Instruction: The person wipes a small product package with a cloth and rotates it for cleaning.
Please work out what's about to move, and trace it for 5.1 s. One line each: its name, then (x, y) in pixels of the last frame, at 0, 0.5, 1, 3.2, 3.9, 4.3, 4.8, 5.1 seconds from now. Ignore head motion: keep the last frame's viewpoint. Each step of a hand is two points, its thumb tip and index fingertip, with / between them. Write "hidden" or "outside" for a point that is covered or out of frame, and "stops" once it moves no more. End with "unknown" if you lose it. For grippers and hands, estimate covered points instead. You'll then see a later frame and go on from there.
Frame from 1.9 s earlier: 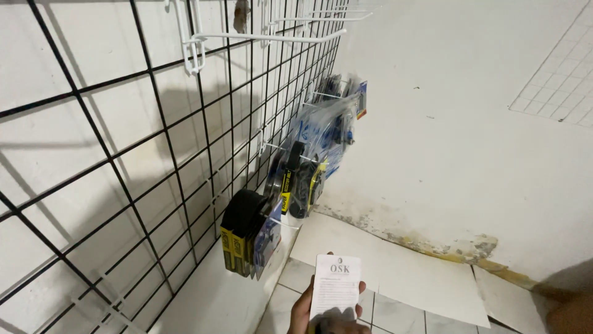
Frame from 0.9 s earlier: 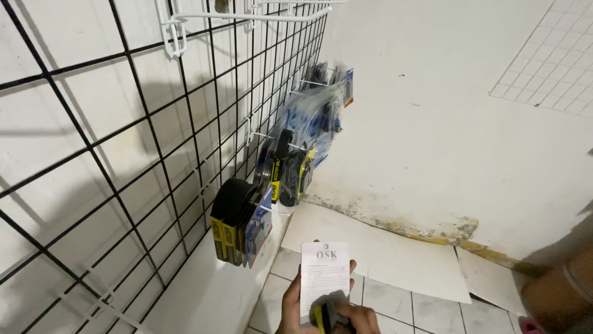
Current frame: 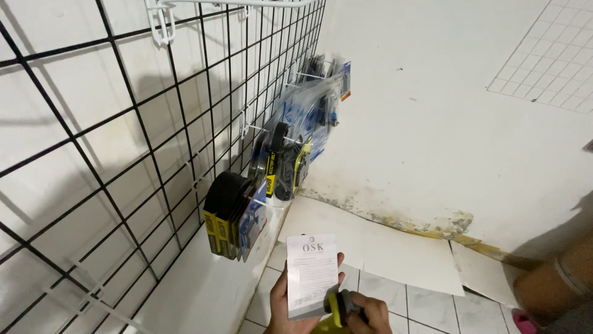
OSK brake pad package: (312, 276) (310, 277) (318, 288) hidden (317, 296) (321, 305) (320, 315) (326, 316)
yellow and gray cloth: (337, 312) (335, 314) (346, 296) (329, 294) (305, 322) (317, 300) (326, 296) (323, 302)
left hand: (293, 265)/(318, 244) (293, 271)/(313, 257) (297, 283)/(310, 268) unknown
right hand: (348, 319)/(347, 301) (345, 321)/(346, 304) (350, 306)/(350, 295) (330, 308)/(331, 305) outside/(308, 333) (318, 319)/(314, 302) (327, 314)/(323, 296) (320, 319)/(319, 308)

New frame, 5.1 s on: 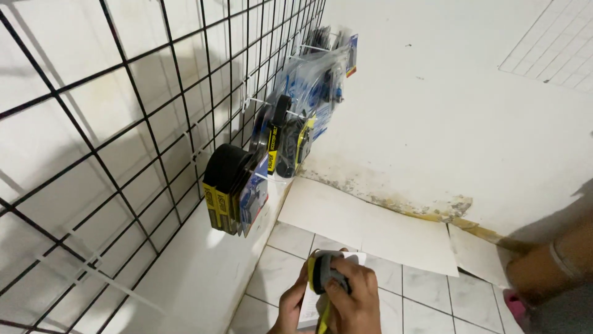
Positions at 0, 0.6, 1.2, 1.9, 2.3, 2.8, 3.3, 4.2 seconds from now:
OSK brake pad package: (326, 290) (329, 295) (326, 303) (335, 286) (329, 279) (321, 281) (321, 278) (314, 276)
yellow and gray cloth: (325, 276) (336, 275) (331, 282) (321, 290) (322, 284) (327, 270) (327, 264) (340, 266)
left hand: (309, 278)/(320, 257) (310, 283)/(325, 262) (311, 293)/(323, 265) (330, 304)/(332, 258) (317, 282)/(323, 252) (303, 269)/(317, 258) (305, 267)/(321, 249) (307, 300)/(307, 252)
right hand: (321, 292)/(321, 282) (334, 287)/(333, 276) (327, 302)/(327, 283) (317, 307)/(318, 301) (319, 297)/(322, 295) (325, 286)/(323, 281) (330, 283)/(327, 267) (345, 285)/(342, 270)

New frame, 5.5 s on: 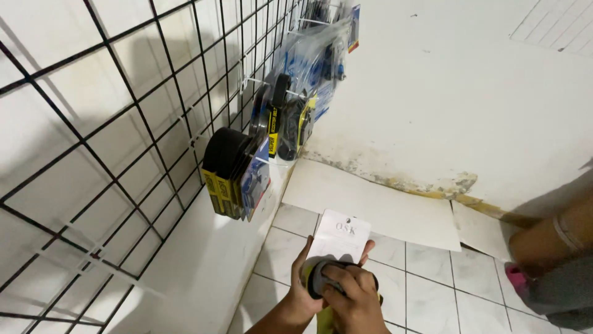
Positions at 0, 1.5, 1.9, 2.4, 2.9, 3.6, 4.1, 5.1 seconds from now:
OSK brake pad package: (336, 249) (321, 237) (312, 240) (315, 247) (324, 242) (321, 260) (319, 264) (336, 267)
yellow and gray cloth: (329, 281) (319, 288) (333, 292) (389, 265) (321, 261) (333, 244) (335, 243) (353, 256)
left hand: (311, 238)/(351, 225) (295, 231)/(333, 214) (294, 238)/(322, 218) (295, 237)/(316, 213) (307, 266)/(298, 239) (291, 244)/(324, 235) (286, 245)/(321, 234) (322, 270)/(328, 249)
right hand: (323, 299)/(320, 286) (315, 302)/(316, 296) (333, 300)/(340, 301) (408, 271)/(413, 244) (295, 304)/(308, 278) (317, 268)/(323, 246) (315, 270)/(321, 247) (359, 254)/(360, 227)

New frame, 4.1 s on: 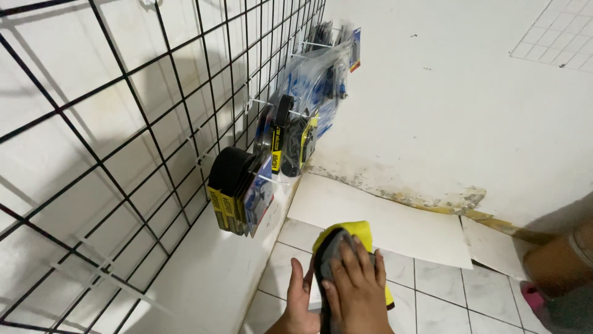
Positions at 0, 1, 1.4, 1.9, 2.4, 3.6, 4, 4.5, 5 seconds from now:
OSK brake pad package: (326, 281) (343, 284) (341, 268) (347, 261) (325, 259) (340, 258) (337, 255) stops
yellow and gray cloth: (341, 260) (359, 273) (358, 294) (372, 293) (350, 281) (336, 287) (334, 291) stops
left hand: (293, 262)/(328, 251) (329, 288)/(335, 266) (321, 271)/(332, 236) (355, 286)/(322, 236) (288, 244)/(355, 235) (309, 242)/(362, 243) (302, 240)/(354, 234) (327, 261)/(355, 246) (320, 260)/(352, 255)
right hand: (322, 287)/(328, 264) (366, 271)/(366, 244) (355, 298)/(358, 273) (373, 289)/(380, 277) (346, 306)/(349, 311) (322, 309)/(322, 307) (332, 308)/(328, 301) (323, 309)/(322, 306) (324, 308)/(323, 309)

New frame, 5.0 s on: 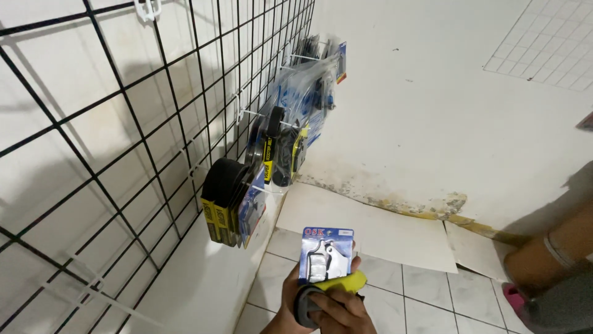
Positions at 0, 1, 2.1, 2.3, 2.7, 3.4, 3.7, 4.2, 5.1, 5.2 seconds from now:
OSK brake pad package: (326, 263) (315, 266) (316, 277) (314, 275) (322, 284) (334, 258) (336, 273) (337, 273) (327, 258) (325, 260)
yellow and gray cloth: (324, 297) (338, 287) (334, 285) (332, 281) (344, 275) (343, 295) (354, 291) (355, 293) (345, 293) (345, 293)
left hand: (312, 267)/(344, 261) (286, 254)/(332, 240) (282, 264)/(322, 247) (280, 263)/(316, 251) (295, 274)/(324, 266) (322, 286)/(318, 257) (325, 290)/(320, 266) (328, 295)/(308, 257) (321, 282)/(318, 261) (323, 284)/(318, 261)
right hand: (317, 315)/(317, 315) (344, 302)/(343, 279) (339, 292)/(344, 279) (335, 298)/(342, 276) (341, 297)/(345, 264) (360, 276)/(356, 265) (364, 274)/(361, 266) (372, 274)/(367, 266) (349, 283)/(352, 271) (350, 282)/(354, 269)

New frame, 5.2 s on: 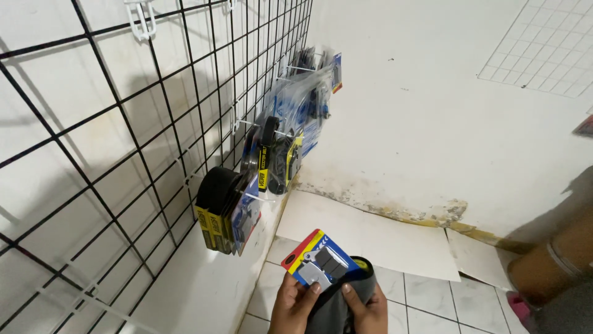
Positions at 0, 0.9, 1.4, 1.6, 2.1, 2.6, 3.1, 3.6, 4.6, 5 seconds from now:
OSK brake pad package: (321, 265) (334, 257) (325, 253) (323, 259) (316, 276) (309, 275) (320, 262) (317, 267) (318, 260) (319, 265)
yellow and gray cloth: (341, 299) (342, 298) (335, 294) (333, 296) (330, 296) (321, 302) (330, 294) (329, 291) (333, 278) (332, 282)
left hand: (318, 289)/(313, 266) (322, 276)/(305, 236) (312, 271)/(298, 236) (309, 275)/(294, 240) (296, 287)/(291, 253) (291, 290)/(284, 255) (305, 278)/(295, 246) (299, 281)/(295, 247) (305, 280)/(297, 252) (305, 284)/(297, 255)
right hand: (345, 288)/(349, 275) (359, 276)/(350, 273) (338, 282)/(343, 266) (340, 280)/(340, 270) (344, 271)/(337, 278) (337, 280)/(330, 287) (341, 282)/(334, 275) (342, 277)/(334, 279) (324, 282)/(337, 255) (321, 285)/(335, 258)

